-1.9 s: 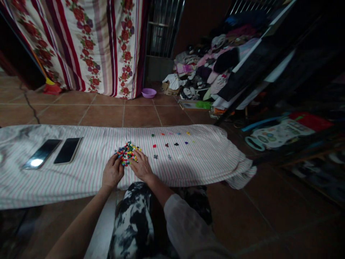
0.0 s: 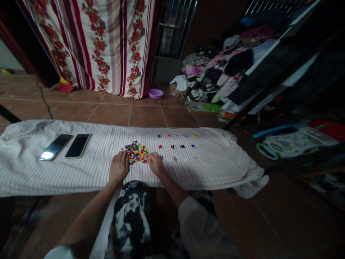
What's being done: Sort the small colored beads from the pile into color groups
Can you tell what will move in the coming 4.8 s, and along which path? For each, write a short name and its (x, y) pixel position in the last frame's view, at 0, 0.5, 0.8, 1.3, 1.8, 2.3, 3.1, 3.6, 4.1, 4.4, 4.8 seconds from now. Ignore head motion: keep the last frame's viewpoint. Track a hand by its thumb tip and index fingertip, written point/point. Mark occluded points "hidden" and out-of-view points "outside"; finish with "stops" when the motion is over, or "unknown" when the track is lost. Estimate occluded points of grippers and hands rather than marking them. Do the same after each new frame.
small tan bead: hidden hidden hidden hidden hidden (149, 154) (198, 158) (196, 158) stops
right hand: (148, 159)/(144, 157) (146, 160)/(143, 159) (145, 160)/(143, 159) (143, 160)/(142, 161) (143, 158)/(141, 160) (150, 155)/(148, 155) (199, 160)/(195, 157) stops

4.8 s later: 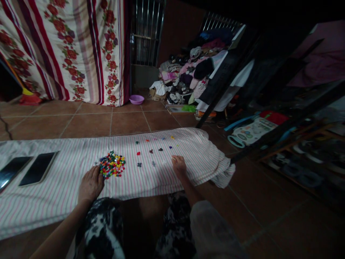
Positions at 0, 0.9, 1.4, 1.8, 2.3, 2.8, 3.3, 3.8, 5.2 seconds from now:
small yellow-green bead: hidden hidden hidden hidden hidden hidden (119, 160) (173, 146) (178, 146)
right hand: (174, 159)/(171, 157) (176, 160)/(172, 156) (171, 154)/(168, 151) (123, 170)/(119, 170) (118, 169)/(115, 171) (113, 169)/(114, 170) (119, 163)/(120, 162) (174, 147)/(172, 146) (179, 148)/(176, 146)

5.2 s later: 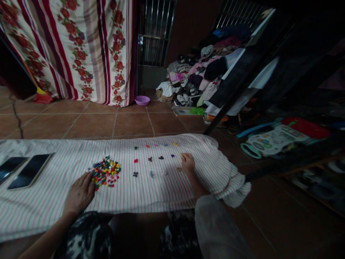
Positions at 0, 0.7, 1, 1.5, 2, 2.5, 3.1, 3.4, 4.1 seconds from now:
right hand: (183, 157)/(179, 154) (184, 158)/(180, 154) (185, 158)/(182, 153) (188, 160)/(186, 157) (159, 180)/(154, 176) (124, 187)/(119, 184) (106, 174)/(103, 174) (104, 170)/(101, 171) (105, 168)/(102, 168)

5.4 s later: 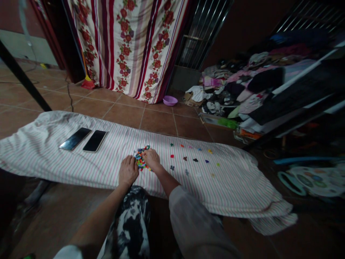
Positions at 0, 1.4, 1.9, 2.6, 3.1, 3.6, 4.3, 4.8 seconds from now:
small gray bead: hidden (148, 155) (163, 161) (191, 171) (175, 171) (172, 169) stops
right hand: (144, 154)/(143, 156) (148, 156)/(147, 155) (164, 163)/(163, 160) (193, 173)/(191, 170) (178, 175)/(175, 172) (174, 173)/(172, 170) (175, 174)/(172, 173) (166, 176)/(163, 174)

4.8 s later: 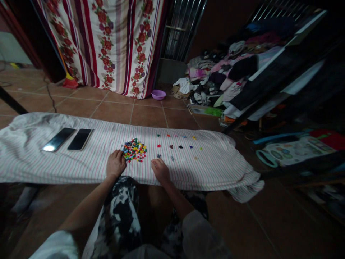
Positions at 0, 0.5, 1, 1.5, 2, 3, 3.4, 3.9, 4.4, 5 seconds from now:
small gray bead: hidden hidden (139, 160) (142, 160) (147, 166) (159, 157) (159, 156) (157, 156) hidden hidden
left hand: (122, 157)/(124, 152) (123, 157)/(124, 152) (122, 158)/(124, 152) (122, 157)/(124, 153) (123, 157)/(124, 154) (123, 157)/(124, 153) (123, 157)/(123, 153) (122, 157)/(124, 152) (130, 164)/(126, 151) (135, 146)/(134, 138)
right hand: (153, 163)/(151, 163) (139, 162)/(138, 161) (140, 162)/(139, 161) (143, 164)/(141, 162) (147, 169)/(144, 168) (161, 161)/(158, 155) (158, 159)/(158, 153) (156, 157)/(157, 153) stops

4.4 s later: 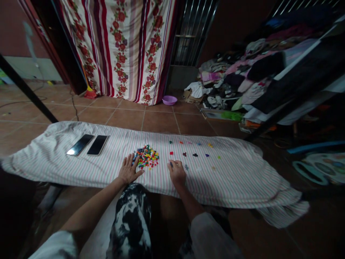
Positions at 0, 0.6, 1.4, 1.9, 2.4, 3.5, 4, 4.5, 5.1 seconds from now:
left hand: (142, 172)/(138, 158) (147, 153)/(146, 145) (151, 166)/(154, 158) (146, 172)/(151, 163) (150, 158)/(152, 151) (156, 159)/(155, 152) (162, 157)/(161, 151) (146, 151)/(148, 148) (143, 168)/(145, 157)

